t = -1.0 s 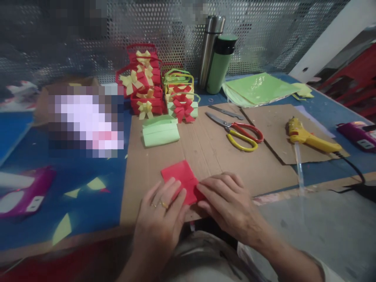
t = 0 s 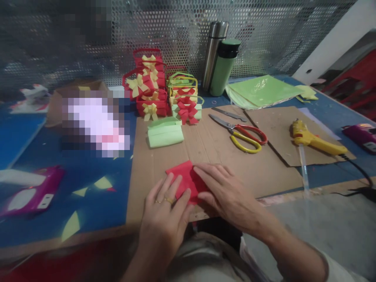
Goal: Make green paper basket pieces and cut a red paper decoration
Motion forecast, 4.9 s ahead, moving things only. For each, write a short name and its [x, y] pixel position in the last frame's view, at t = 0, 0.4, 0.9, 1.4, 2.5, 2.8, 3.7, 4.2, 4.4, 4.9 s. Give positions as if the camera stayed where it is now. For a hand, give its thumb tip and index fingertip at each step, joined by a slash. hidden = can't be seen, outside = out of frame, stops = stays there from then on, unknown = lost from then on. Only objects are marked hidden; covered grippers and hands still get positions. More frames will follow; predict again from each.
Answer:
right hand: [198, 192]/[194, 170] [196, 186]/[182, 166] [193, 186]/[181, 169] [176, 198]/[162, 178] [217, 181]/[200, 176] [208, 185]/[196, 182] [209, 195]/[197, 185] [209, 201]/[197, 193] [209, 201]/[197, 193] [200, 210]/[196, 195]

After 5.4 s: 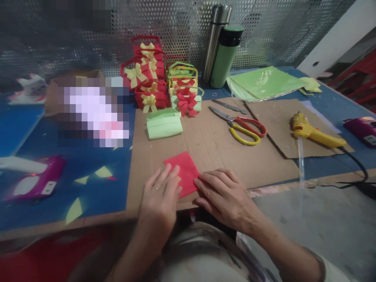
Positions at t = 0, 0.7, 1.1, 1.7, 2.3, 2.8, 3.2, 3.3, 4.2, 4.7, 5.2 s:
folded red paper: [183, 174] [184, 173] [184, 173] [184, 173] [184, 174] [184, 174] [186, 173] [185, 174] [187, 178] stops
left hand: [179, 187]/[183, 178] [185, 191]/[188, 186] [181, 185]/[183, 183] [179, 184]/[186, 180] [178, 185]/[185, 182] [179, 186]/[185, 182] [179, 185]/[184, 182] [179, 184]/[183, 176] [175, 171]/[170, 146] stops
right hand: [196, 198]/[193, 185] [197, 196]/[195, 185] [196, 196]/[195, 184] [197, 202]/[194, 184] [198, 196]/[191, 184] [196, 167]/[191, 167] [183, 156]/[183, 155] [184, 159]/[185, 156] [189, 163]/[193, 164] [188, 163]/[193, 166] [178, 164]/[180, 168]

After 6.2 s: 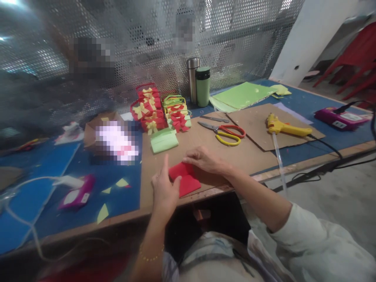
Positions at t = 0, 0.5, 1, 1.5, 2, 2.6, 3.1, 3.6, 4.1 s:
left hand: [176, 176]/[168, 156] [176, 176]/[165, 155] [176, 173]/[168, 158] [170, 166]/[174, 169] [177, 175]/[185, 175] [178, 176]/[183, 175] [178, 176]/[181, 175] [178, 178]/[181, 175] [184, 182]/[182, 175]
right hand: [182, 161]/[192, 167] [184, 161]/[191, 167] [186, 171]/[194, 174] [186, 171]/[194, 174] [188, 169]/[191, 166] [190, 194]/[189, 184] [191, 189]/[190, 183] [193, 177]/[196, 179] [194, 173]/[197, 180]

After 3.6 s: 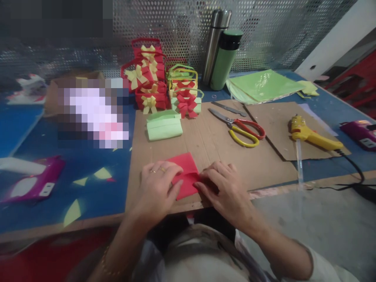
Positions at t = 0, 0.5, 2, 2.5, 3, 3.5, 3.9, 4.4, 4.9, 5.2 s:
left hand: [178, 178]/[182, 175] [184, 184]/[183, 174] [185, 184]/[183, 179] [196, 194]/[184, 180] [194, 194]/[184, 181] [193, 190]/[189, 179] [191, 188]/[188, 179] [184, 182]/[187, 179] stops
right hand: [197, 180]/[199, 181] [199, 175]/[202, 183] [198, 176]/[201, 182] [199, 173]/[202, 181] [199, 171]/[201, 180] [200, 172]/[202, 181] [198, 171]/[202, 180] [197, 170]/[200, 176] [202, 205]/[193, 198] [198, 207]/[193, 195]

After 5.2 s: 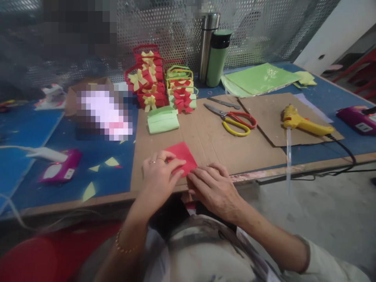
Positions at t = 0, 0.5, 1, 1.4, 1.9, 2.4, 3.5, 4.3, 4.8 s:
folded red paper: [181, 159] [181, 160] [181, 160] [181, 160] [180, 159] [178, 160] [181, 172] [180, 168] [177, 159]
left hand: [179, 169]/[184, 164] [177, 171]/[184, 165] [178, 172]/[184, 165] [177, 172]/[183, 164] [176, 173]/[183, 166] [178, 177]/[182, 167] [178, 188]/[181, 175] [173, 172]/[180, 169] [173, 161]/[171, 158]
right hand: [191, 186]/[187, 177] [187, 192]/[184, 181] [194, 189]/[188, 175] [193, 189]/[188, 174] [185, 193]/[187, 162] [183, 195]/[183, 166] [196, 191]/[192, 167] [187, 187]/[183, 167] [188, 167]/[188, 159]

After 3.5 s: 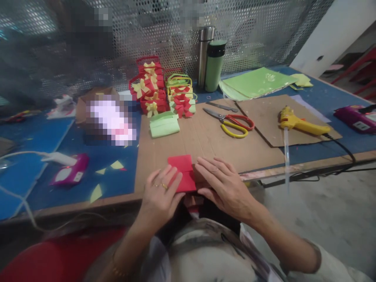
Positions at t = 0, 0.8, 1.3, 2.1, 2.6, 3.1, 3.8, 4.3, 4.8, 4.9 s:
folded red paper: [182, 173] [181, 169] [178, 161] [192, 184] [187, 184] [183, 181] [184, 179] [184, 182] [187, 188] [186, 187]
left hand: [180, 189]/[182, 176] [174, 173]/[181, 170] [174, 162]/[172, 160] [181, 177]/[188, 180] [175, 172]/[179, 188] [168, 168]/[176, 186] [177, 170]/[177, 188] [174, 178]/[181, 174] [177, 182]/[186, 180] [178, 182]/[185, 180]
right hand: [197, 191]/[192, 168] [188, 187]/[184, 168] [188, 167]/[188, 161] [208, 177]/[196, 177] [195, 188]/[184, 181] [195, 188]/[182, 179] [193, 189]/[181, 178] [192, 187]/[188, 168] [195, 187]/[193, 187] [194, 186]/[194, 188]

